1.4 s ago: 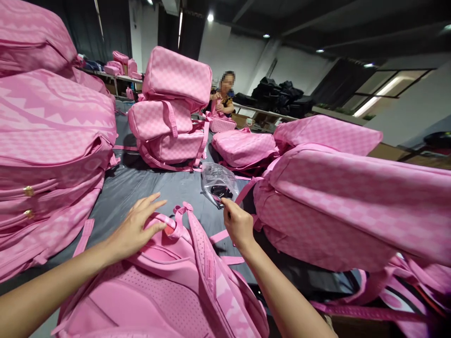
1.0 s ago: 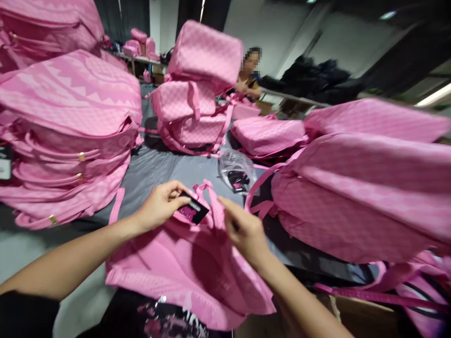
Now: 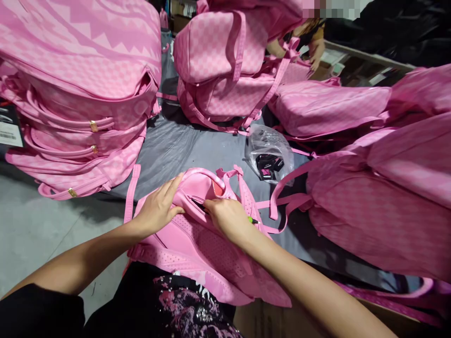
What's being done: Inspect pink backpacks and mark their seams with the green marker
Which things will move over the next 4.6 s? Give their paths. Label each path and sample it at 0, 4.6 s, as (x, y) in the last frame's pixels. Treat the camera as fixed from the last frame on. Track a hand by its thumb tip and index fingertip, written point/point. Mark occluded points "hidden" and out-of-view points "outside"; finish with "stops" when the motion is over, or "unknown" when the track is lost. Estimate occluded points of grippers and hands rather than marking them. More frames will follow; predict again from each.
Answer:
pink checkered backpack: (204, 239) (298, 84)
pink checkered backpack: (81, 56) (201, 211)
left hand: (180, 206)/(183, 174) (214, 255)/(220, 229)

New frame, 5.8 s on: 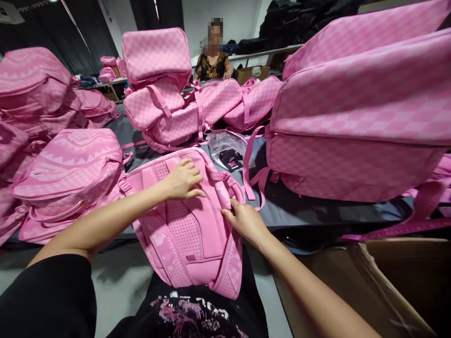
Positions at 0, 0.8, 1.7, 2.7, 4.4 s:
pink checkered backpack: (185, 218) (177, 200) (183, 193) (175, 194) (179, 275)
green marker: hidden (221, 217) (240, 200) (233, 195) hidden
left hand: (203, 189)/(193, 179) (206, 224)/(212, 227) (213, 201)/(204, 198) (210, 199)/(206, 199) (187, 236)/(189, 230)
right hand: (224, 209)/(227, 209) (202, 211)/(202, 200) (224, 190)/(225, 199) (216, 190)/(219, 198) unknown

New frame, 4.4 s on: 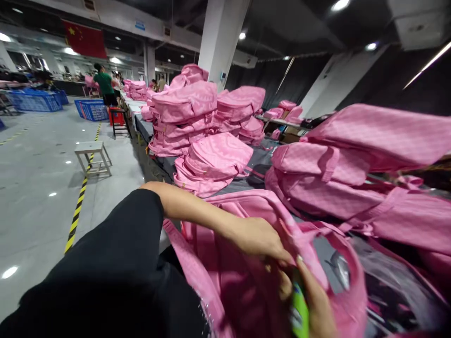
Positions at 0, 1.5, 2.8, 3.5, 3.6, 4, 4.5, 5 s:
pink checkered backpack: (254, 268) (262, 249) (257, 245) (254, 247) (253, 244) (250, 248) (232, 233) (231, 243)
green marker: hidden (307, 289) (281, 257) (279, 258) (278, 258) (274, 252) (249, 245) (242, 238)
left hand: (272, 262)/(274, 262) (271, 244)/(303, 237) (270, 235)/(295, 232) (269, 236)/(294, 232) (270, 235)/(294, 231) (273, 233)/(292, 230) (231, 217)/(256, 199) (229, 215)/(253, 201)

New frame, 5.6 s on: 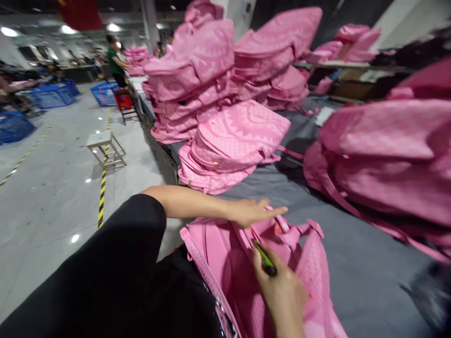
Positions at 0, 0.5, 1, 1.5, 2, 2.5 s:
pink checkered backpack: (254, 277) (256, 290) (255, 273) (256, 271) (256, 277) (254, 278)
green marker: (264, 258) (262, 252) (260, 244) (255, 236) stops
left hand: (247, 219)/(283, 209) (247, 218)/(269, 198) stops
right hand: (255, 247)/(258, 242) (255, 243)/(257, 235) (253, 238)/(256, 232) (250, 232)/(252, 225) stops

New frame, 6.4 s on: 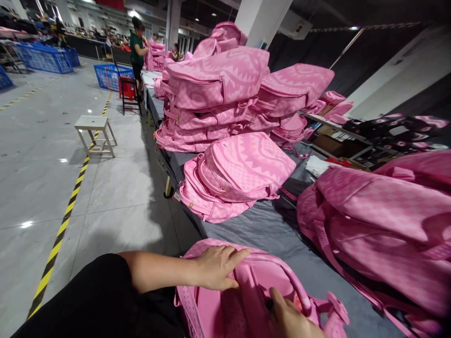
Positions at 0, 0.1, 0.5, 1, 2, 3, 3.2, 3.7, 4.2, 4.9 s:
pink checkered backpack: (250, 296) (250, 297) (245, 294) outside hidden outside stops
pink checkered backpack: (243, 167) (243, 167) (243, 167) (243, 167) (243, 167) (243, 167) (246, 165) (275, 152) (250, 319) outside
green marker: hidden (266, 295) (258, 289) outside hidden hidden hidden hidden outside outside
left hand: (238, 288)/(249, 251) (234, 283)/(249, 251) (232, 280)/(249, 252) (236, 271)/(242, 246) unknown

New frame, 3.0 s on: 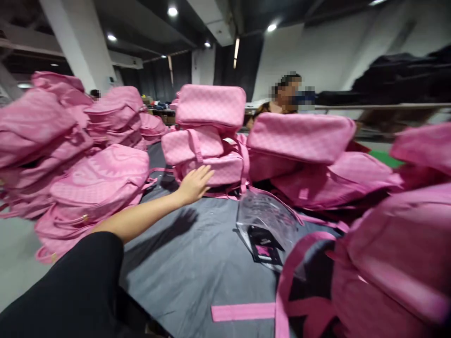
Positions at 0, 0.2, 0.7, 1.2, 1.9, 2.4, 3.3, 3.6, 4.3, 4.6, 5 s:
pink checkered backpack: (102, 178) (82, 185) (21, 173) (105, 334) (139, 328) (113, 335) (143, 304) (147, 304) (143, 292) (138, 285) (142, 277)
green marker: hidden hidden hidden outside outside (204, 322) (209, 309) (208, 307) outside outside (212, 330)
left hand: (204, 184)/(209, 169) (126, 204)/(116, 187) (43, 155)/(48, 160) (81, 281)/(84, 268) outside (189, 301)/(185, 276) (195, 303)/(194, 270) (189, 263)/(191, 239) (193, 310)/(194, 280) (188, 314)/(189, 293) (189, 309)/(189, 292)

